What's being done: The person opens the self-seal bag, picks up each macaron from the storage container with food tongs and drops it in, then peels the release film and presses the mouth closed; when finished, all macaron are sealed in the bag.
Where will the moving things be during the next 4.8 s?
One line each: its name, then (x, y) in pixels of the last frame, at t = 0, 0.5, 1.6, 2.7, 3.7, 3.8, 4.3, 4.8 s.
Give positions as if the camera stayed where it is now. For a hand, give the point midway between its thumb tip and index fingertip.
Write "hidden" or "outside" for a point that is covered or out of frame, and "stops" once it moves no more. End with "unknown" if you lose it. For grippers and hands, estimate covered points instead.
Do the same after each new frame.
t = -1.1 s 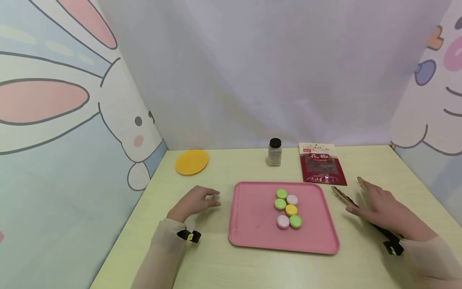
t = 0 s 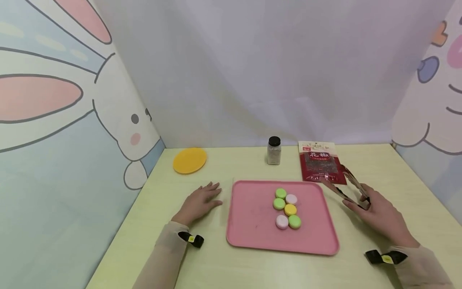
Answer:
metal food tongs: (351, 193) (350, 194) (348, 193) (348, 194) (348, 194) (347, 194) (347, 194) (309, 192)
left hand: (222, 199) (221, 199) (218, 193) (217, 195) (217, 195) (217, 195) (215, 190) (213, 185)
right hand: (357, 201) (354, 198) (354, 199) (353, 200) (352, 202) (352, 202) (351, 200) (314, 200)

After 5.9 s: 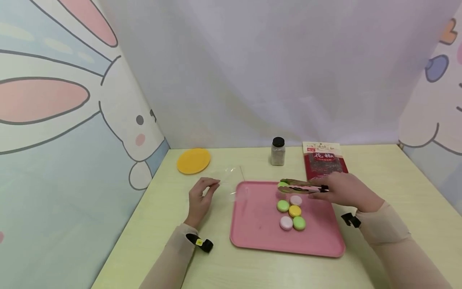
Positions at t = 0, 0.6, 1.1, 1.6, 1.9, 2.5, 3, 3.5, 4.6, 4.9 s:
metal food tongs: (305, 187) (273, 185) (243, 187) (242, 192) (242, 191) (240, 193) (240, 193) (240, 195) (288, 189) (314, 194)
clear self-seal bag: (216, 188) (217, 191) (218, 190) (218, 192) (218, 193) (219, 194) (219, 193) (219, 195) (221, 198) (222, 197)
green macaron: (283, 185) (252, 184) (227, 187) (226, 191) (226, 192) (224, 195) (223, 194) (222, 198) (223, 202) (223, 202)
right hand: (311, 195) (278, 191) (248, 193) (245, 196) (246, 197) (246, 199) (245, 199) (245, 201) (291, 196) (319, 200)

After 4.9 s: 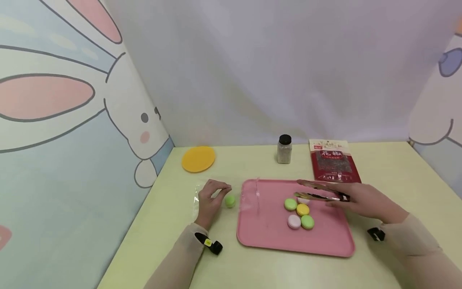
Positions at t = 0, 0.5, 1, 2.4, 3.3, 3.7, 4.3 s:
metal food tongs: (323, 193) (333, 201) (331, 199) (330, 202) (330, 202) (328, 205) (325, 196)
pale pink macaron: (303, 200) (303, 200) (303, 200) (303, 200) (303, 200) (303, 196) (298, 189)
right hand: (328, 199) (340, 208) (336, 208) (336, 209) (337, 210) (337, 211) (331, 204)

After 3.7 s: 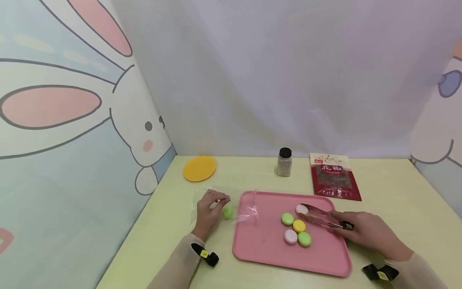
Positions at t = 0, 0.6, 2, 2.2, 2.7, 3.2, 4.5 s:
metal food tongs: (326, 219) (323, 210) (242, 203) (241, 203) (240, 205) (241, 205) (333, 237)
right hand: (335, 226) (330, 218) (245, 207) (244, 208) (244, 211) (244, 210) (339, 244)

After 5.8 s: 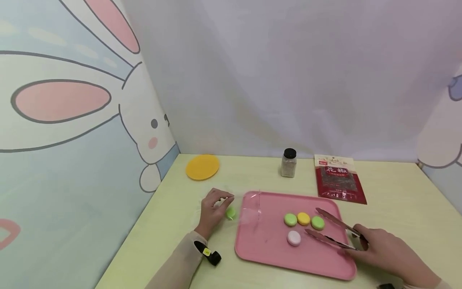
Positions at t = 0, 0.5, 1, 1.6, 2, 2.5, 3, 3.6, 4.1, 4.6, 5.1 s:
metal food tongs: (339, 232) (340, 233) (341, 231) (344, 222) (343, 222) (342, 223) (343, 221) (320, 222) (271, 207) (245, 202) (252, 202)
green macaron: (318, 222) (318, 222) (316, 219) (322, 205) (322, 209) (321, 208) (322, 206) (299, 209) (252, 203) (228, 200) (226, 201)
right hand: (352, 250) (355, 252) (355, 252) (355, 243) (354, 243) (354, 242) (355, 243) (335, 240) (286, 219) (258, 212) (262, 212)

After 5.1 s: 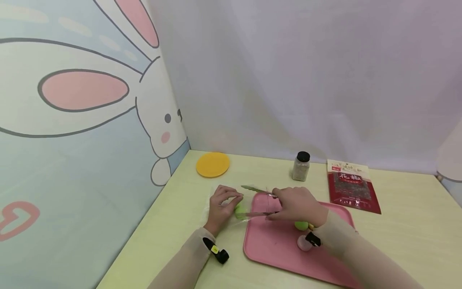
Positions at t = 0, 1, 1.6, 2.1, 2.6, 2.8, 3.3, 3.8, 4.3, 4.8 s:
metal food tongs: (263, 203) (353, 227) (349, 229) (348, 230) (348, 230) (348, 229) (348, 230) (348, 230) (346, 232) (345, 236)
right hand: (273, 213) (360, 247) (358, 249) (358, 247) (358, 251) (357, 249) (358, 250) (357, 249) (356, 250) (360, 257)

